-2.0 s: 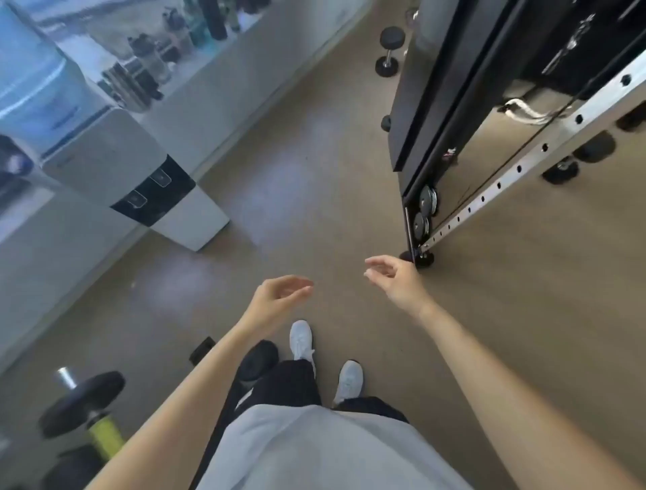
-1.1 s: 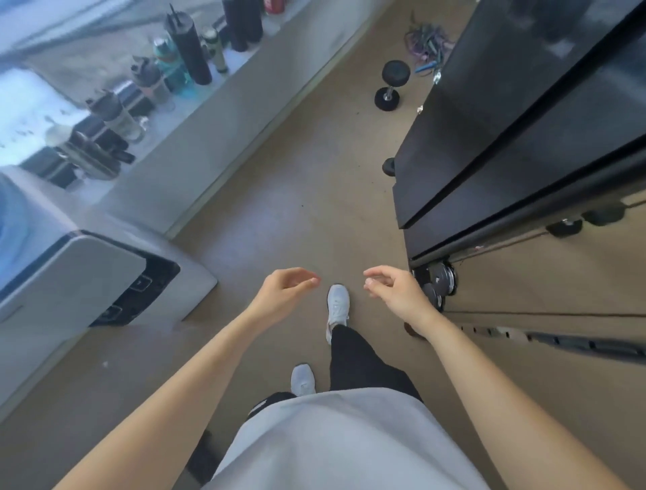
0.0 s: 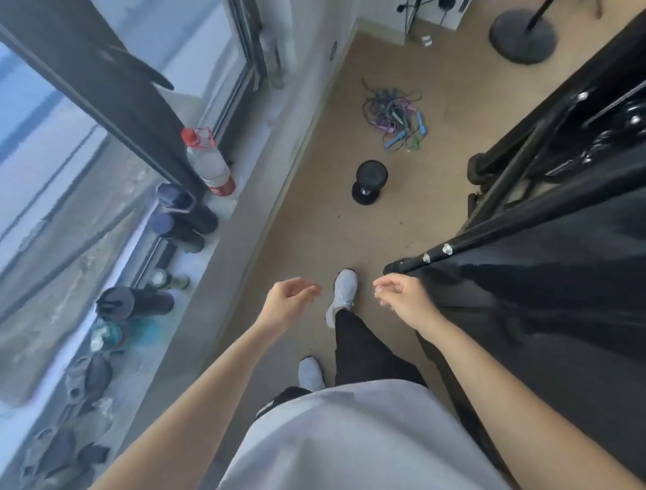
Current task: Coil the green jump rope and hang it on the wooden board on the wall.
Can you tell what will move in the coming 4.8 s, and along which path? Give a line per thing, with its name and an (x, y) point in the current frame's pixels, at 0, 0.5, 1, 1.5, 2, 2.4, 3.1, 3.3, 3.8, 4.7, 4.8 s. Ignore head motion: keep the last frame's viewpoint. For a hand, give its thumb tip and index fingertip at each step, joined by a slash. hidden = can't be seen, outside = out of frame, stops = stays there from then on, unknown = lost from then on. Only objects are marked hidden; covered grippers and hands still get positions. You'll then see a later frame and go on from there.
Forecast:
green-handled jump rope with teal cord: (396, 120) (396, 120) (396, 120) (396, 120) (396, 120) (399, 119) (396, 109) (401, 95) (407, 60) (410, 65) (410, 66)
left hand: (316, 288)/(321, 293) (345, 134)/(352, 134) (395, 35)/(398, 32) (429, 35)/(428, 40) (397, 107)/(399, 105) (393, 118)/(393, 116) (385, 110)/(385, 108) (387, 99)/(388, 97) (399, 54)/(399, 53) (402, 55)/(404, 49) (404, 56)/(407, 51)
right hand: (379, 291)/(374, 290) (394, 140)/(391, 140) (421, 60)/(418, 60) (449, 41)/(447, 42) (407, 113)/(409, 113) (403, 127)/(403, 126) (408, 108)/(408, 109) (417, 91)/(417, 91) (420, 66)/(419, 66) (409, 66)/(406, 63) (408, 69)/(405, 63)

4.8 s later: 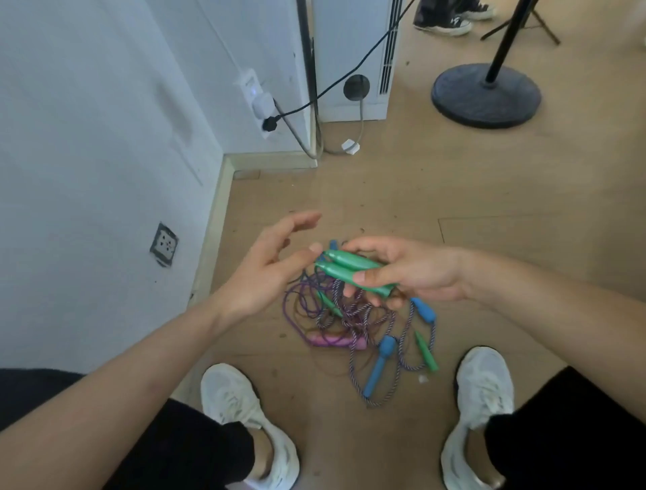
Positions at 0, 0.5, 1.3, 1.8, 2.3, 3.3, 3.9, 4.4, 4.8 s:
green-handled jump rope with teal cord: (353, 271) (366, 230) (380, 193) (355, 264) (343, 279) (366, 243) (341, 290) (357, 257) (383, 202)
left hand: (320, 249)/(324, 227) (290, 223)/(297, 233) (328, 258)/(324, 266) (324, 260)/(328, 250) (328, 254)/(329, 245) (342, 288)/(337, 284) (321, 262)/(328, 250) (296, 245)/(298, 235) (320, 289)/(325, 279)
right hand: (353, 282)/(334, 261) (360, 249)/(342, 248) (373, 194)/(358, 205) (354, 285)/(367, 281) (341, 298)/(360, 295) (367, 256)/(358, 221) (342, 305)/(315, 262) (361, 271)/(345, 239) (385, 214)/(388, 189)

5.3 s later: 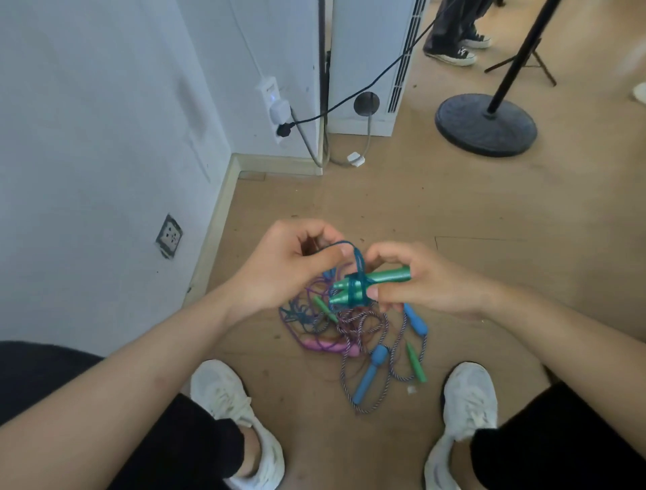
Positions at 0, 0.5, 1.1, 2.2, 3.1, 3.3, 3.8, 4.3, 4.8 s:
green-handled jump rope with teal cord: (361, 288) (362, 279) (355, 267) (341, 291) (316, 214) (291, 205) (304, 230) (343, 277) (333, 239)
left hand: (347, 251)/(348, 255) (327, 238)/(330, 233) (361, 289)/(369, 240) (332, 308)/(351, 277) (312, 218)/(318, 208) (286, 202)/(294, 203) (310, 245)/(306, 208) (354, 306)/(354, 264) (331, 254)/(345, 213)
right hand: (368, 292)/(361, 278) (362, 283)/(341, 247) (355, 260)/(351, 254) (374, 240)/(367, 237) (384, 221)/(385, 218) (372, 243)/(370, 239) (352, 273)/(338, 263) (365, 247)/(358, 240) (385, 220)/(383, 212)

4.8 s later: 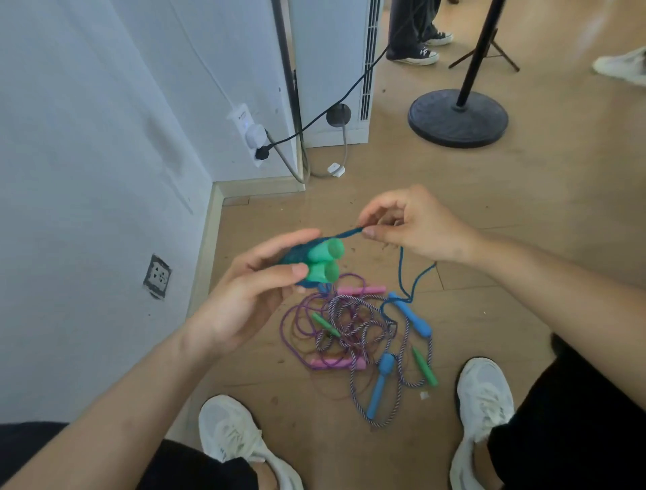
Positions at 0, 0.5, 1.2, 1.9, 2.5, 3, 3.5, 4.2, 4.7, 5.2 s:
green-handled jump rope with teal cord: (313, 262) (263, 237) (313, 293) (261, 246) (259, 241) (314, 285) (319, 278) (333, 269) (336, 244) (361, 219)
left hand: (310, 280)/(321, 235) (258, 235)/(260, 221) (318, 313)/(331, 279) (259, 233)/(274, 227) (262, 241)/(255, 227) (319, 301)/(327, 269) (334, 286)/(327, 266) (320, 254)/(313, 255) (319, 246)/(334, 259) (333, 298)/(339, 296)
right hand: (364, 234)/(360, 227) (343, 284)/(335, 278) (344, 271)/(339, 269) (382, 215)/(380, 207) (322, 326)/(306, 321) (358, 245)/(353, 248) (364, 222)/(355, 198) (323, 292)/(319, 254) (338, 266)/(337, 235) (359, 240)/(355, 202)

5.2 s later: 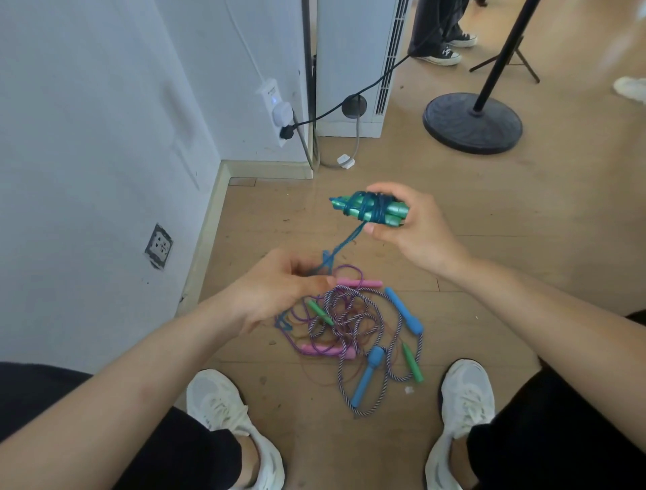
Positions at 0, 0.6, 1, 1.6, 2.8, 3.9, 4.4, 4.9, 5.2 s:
green-handled jump rope with teal cord: (371, 208) (346, 276) (350, 279) (380, 227) (351, 269) (353, 253) (347, 281) (347, 281) (355, 261)
left hand: (336, 281)/(341, 281) (314, 227)/(311, 240) (294, 222)/(294, 228) (295, 247)/(298, 242) (324, 239)/(323, 242) (304, 233)/(299, 210) (321, 244)/(323, 217) (322, 237)/(331, 229) (314, 239)/(323, 227)
right hand: (366, 229)/(367, 191) (337, 303)/(334, 271) (344, 300)/(316, 244) (381, 224)/(369, 215) (329, 293)/(349, 267) (340, 267)/(340, 245) (326, 275)/(335, 276) (327, 278)/(331, 271) (338, 259)/(342, 248)

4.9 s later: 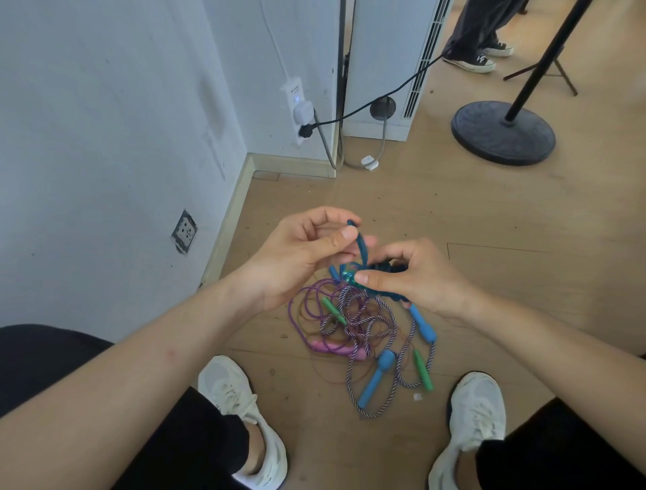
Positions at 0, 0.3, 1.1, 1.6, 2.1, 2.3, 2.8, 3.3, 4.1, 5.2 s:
green-handled jump rope with teal cord: (373, 279) (382, 260) (383, 259) (385, 253) (376, 261) (372, 260) (376, 270) (321, 258) (319, 233) hidden
left hand: (353, 234)/(362, 226) (343, 235)/(353, 224) (351, 259)/(352, 242) (349, 254)/(354, 241) (341, 247)/(347, 245) (330, 235)/(339, 233) (317, 206)/(325, 203) (332, 213)/(334, 204) (292, 191)/(300, 151) unknown
right hand: (354, 275)/(357, 269) (365, 256)/(370, 246) (360, 269)/(364, 243) (367, 266)/(365, 242) (357, 276)/(358, 253) (354, 275)/(356, 253) (360, 262)/(357, 242) (350, 244)/(346, 227) (306, 164)/(302, 164) unknown

